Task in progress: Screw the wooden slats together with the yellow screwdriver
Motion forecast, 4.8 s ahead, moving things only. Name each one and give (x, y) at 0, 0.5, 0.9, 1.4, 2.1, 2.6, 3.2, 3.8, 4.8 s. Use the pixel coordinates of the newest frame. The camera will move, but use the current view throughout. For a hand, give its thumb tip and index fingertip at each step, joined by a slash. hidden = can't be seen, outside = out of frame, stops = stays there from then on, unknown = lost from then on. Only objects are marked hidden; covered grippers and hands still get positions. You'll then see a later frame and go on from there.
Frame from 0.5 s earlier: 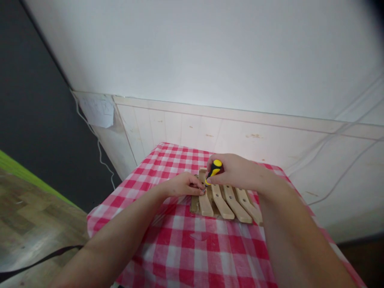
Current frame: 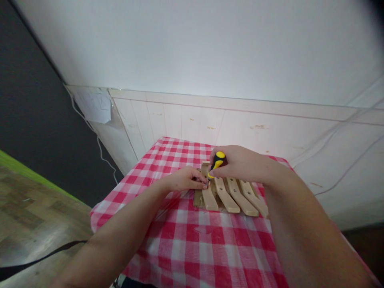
yellow and black screwdriver: (217, 163) (216, 164) (209, 167) (212, 169) (213, 166) (214, 165) (210, 165) stops
right hand: (216, 172)/(215, 169) (213, 174)/(213, 172) (207, 167)/(200, 165) (207, 163)/(221, 166) (214, 154)/(223, 161) (214, 153)/(223, 162) (208, 154)/(210, 158) (215, 156)/(214, 162) (213, 155)/(209, 159)

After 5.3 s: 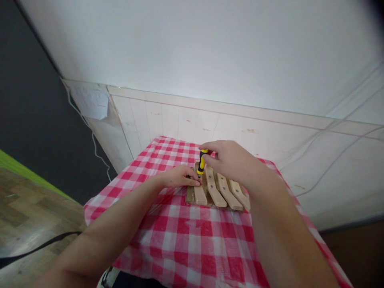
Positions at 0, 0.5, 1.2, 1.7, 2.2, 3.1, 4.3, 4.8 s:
right hand: (207, 154)/(203, 158) (204, 155)/(201, 154) (208, 155)/(213, 161) (204, 152)/(217, 161) (207, 159)/(212, 162) (214, 160)/(213, 163) (203, 156)/(205, 163) (199, 156)/(199, 157)

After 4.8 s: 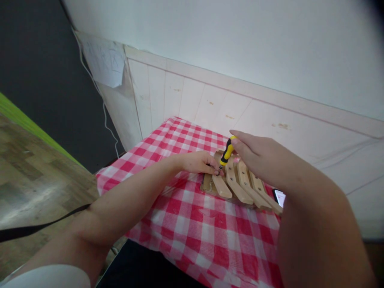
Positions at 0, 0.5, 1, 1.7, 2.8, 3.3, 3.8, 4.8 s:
yellow and black screwdriver: (227, 152) (232, 153) (232, 153) (231, 151) (230, 149) (227, 151) (235, 151) (234, 153)
right hand: (231, 141)/(226, 143) (230, 139)/(242, 150) (229, 136)/(239, 150) (233, 144)/(231, 148) (234, 140)/(227, 141) (232, 143)/(231, 147) (240, 140)/(237, 144) (236, 140)/(232, 146)

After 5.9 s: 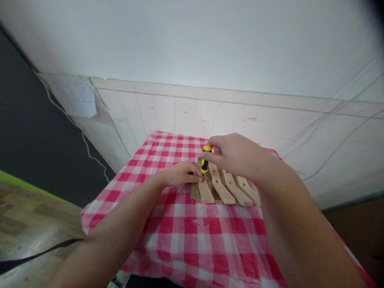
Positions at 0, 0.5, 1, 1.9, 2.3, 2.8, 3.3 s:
right hand: (203, 152)/(212, 156) (203, 149)/(217, 152) (202, 149)/(219, 154) (202, 146)/(216, 152) (205, 146)/(220, 152) (200, 148)/(216, 154) (201, 147)/(209, 149)

